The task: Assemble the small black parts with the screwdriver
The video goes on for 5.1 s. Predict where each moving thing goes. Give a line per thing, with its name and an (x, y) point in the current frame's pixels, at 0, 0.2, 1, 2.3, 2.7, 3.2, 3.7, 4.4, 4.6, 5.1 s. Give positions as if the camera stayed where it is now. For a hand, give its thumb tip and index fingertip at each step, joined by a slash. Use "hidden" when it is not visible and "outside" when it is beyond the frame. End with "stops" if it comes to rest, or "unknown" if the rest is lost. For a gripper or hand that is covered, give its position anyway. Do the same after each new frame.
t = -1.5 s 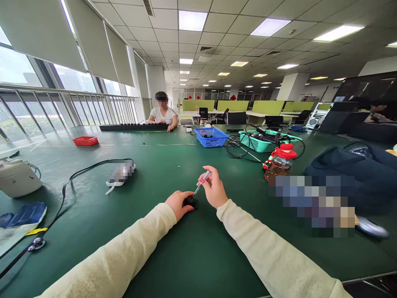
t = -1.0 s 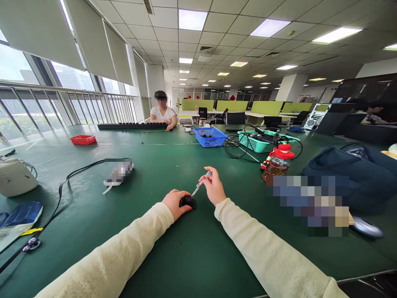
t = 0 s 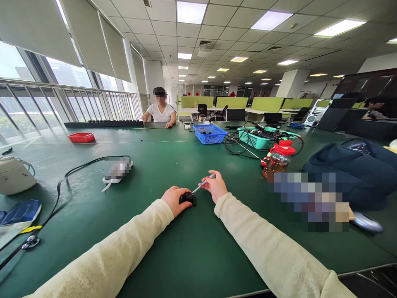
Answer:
silver screwdriver: (203, 184) (201, 187) (198, 183) (193, 184) (191, 183) (202, 182) (195, 184) (194, 181) (194, 180) (207, 176)
black plastic socket housing: (188, 199) (187, 199) (187, 199) (187, 199) (186, 198) (186, 198) (186, 198) (186, 196) (188, 194) (174, 200)
left hand: (190, 203)/(191, 193) (189, 203)/(191, 193) (188, 205)/(191, 192) (188, 204)/(189, 192) (188, 204)/(189, 192) (188, 202)/(189, 191) (188, 203)/(189, 190) (188, 201)/(190, 191) (187, 197)/(191, 190) (172, 201)/(172, 198)
right hand: (206, 177)/(209, 172) (205, 174)/(208, 171) (199, 180)/(195, 169) (194, 182)/(192, 173) (194, 181)/(187, 173) (204, 175)/(205, 166) (191, 182)/(192, 173) (190, 183)/(187, 175) (193, 181)/(189, 174) (207, 176)/(206, 168)

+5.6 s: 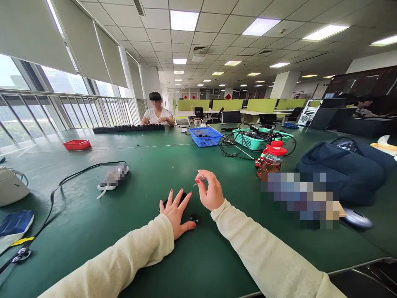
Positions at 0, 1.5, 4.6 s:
left hand: (193, 225)/(190, 194) (112, 216)/(113, 215) (84, 200)/(93, 197)

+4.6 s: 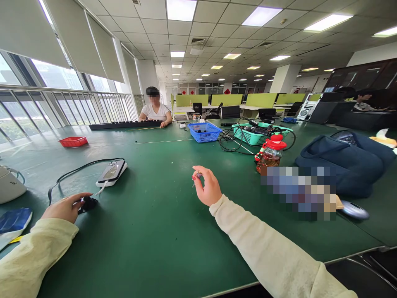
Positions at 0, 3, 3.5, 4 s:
black plastic socket housing: hidden hidden (106, 197) (190, 208)

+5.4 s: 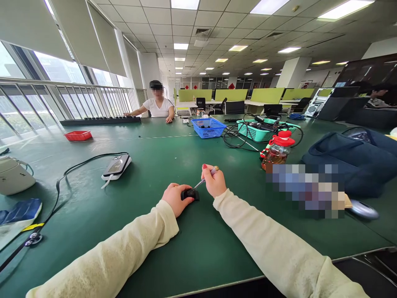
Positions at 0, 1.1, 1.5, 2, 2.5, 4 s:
right hand: (204, 164)/(205, 180) (204, 159)/(208, 173) (208, 158)/(209, 173) (208, 158)/(210, 174) (206, 160)/(208, 177) (196, 176)/(202, 191)

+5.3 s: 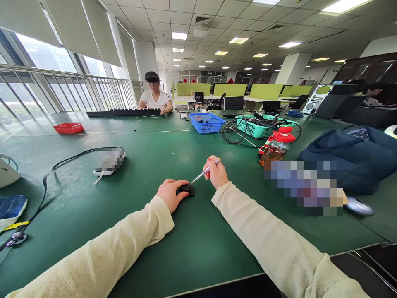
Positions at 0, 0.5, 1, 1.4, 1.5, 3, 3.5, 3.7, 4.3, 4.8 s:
silver screwdriver: (204, 172) (203, 172) (201, 174) (204, 176) (203, 173) (193, 173) (199, 170) (197, 171) (199, 167) (189, 175)
right hand: (207, 159)/(209, 166) (204, 161)/(207, 168) (201, 161)/(203, 170) (204, 160)/(207, 170) (205, 158)/(207, 168) (191, 174)/(187, 163) (201, 168)/(202, 159) (196, 169)/(198, 160) (201, 168)/(203, 156) (190, 178)/(186, 167)

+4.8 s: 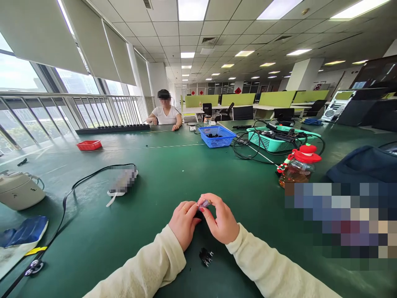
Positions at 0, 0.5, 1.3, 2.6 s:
silver screwdriver: (203, 205) (202, 218) (215, 198) (213, 201)
black plastic socket housing: (198, 214) (188, 211) (171, 217) hidden
black insert with metal prongs: (206, 257) (206, 257) (206, 245) hidden
round black plastic part: hidden (196, 210) (195, 214) (198, 220)
left hand: (197, 215)/(202, 208) (184, 210)/(192, 198) (210, 252)/(204, 210) (197, 228)/(199, 212)
right hand: (205, 207)/(201, 197) (208, 225)/(200, 233) (217, 197)/(219, 185) (211, 202)/(210, 190)

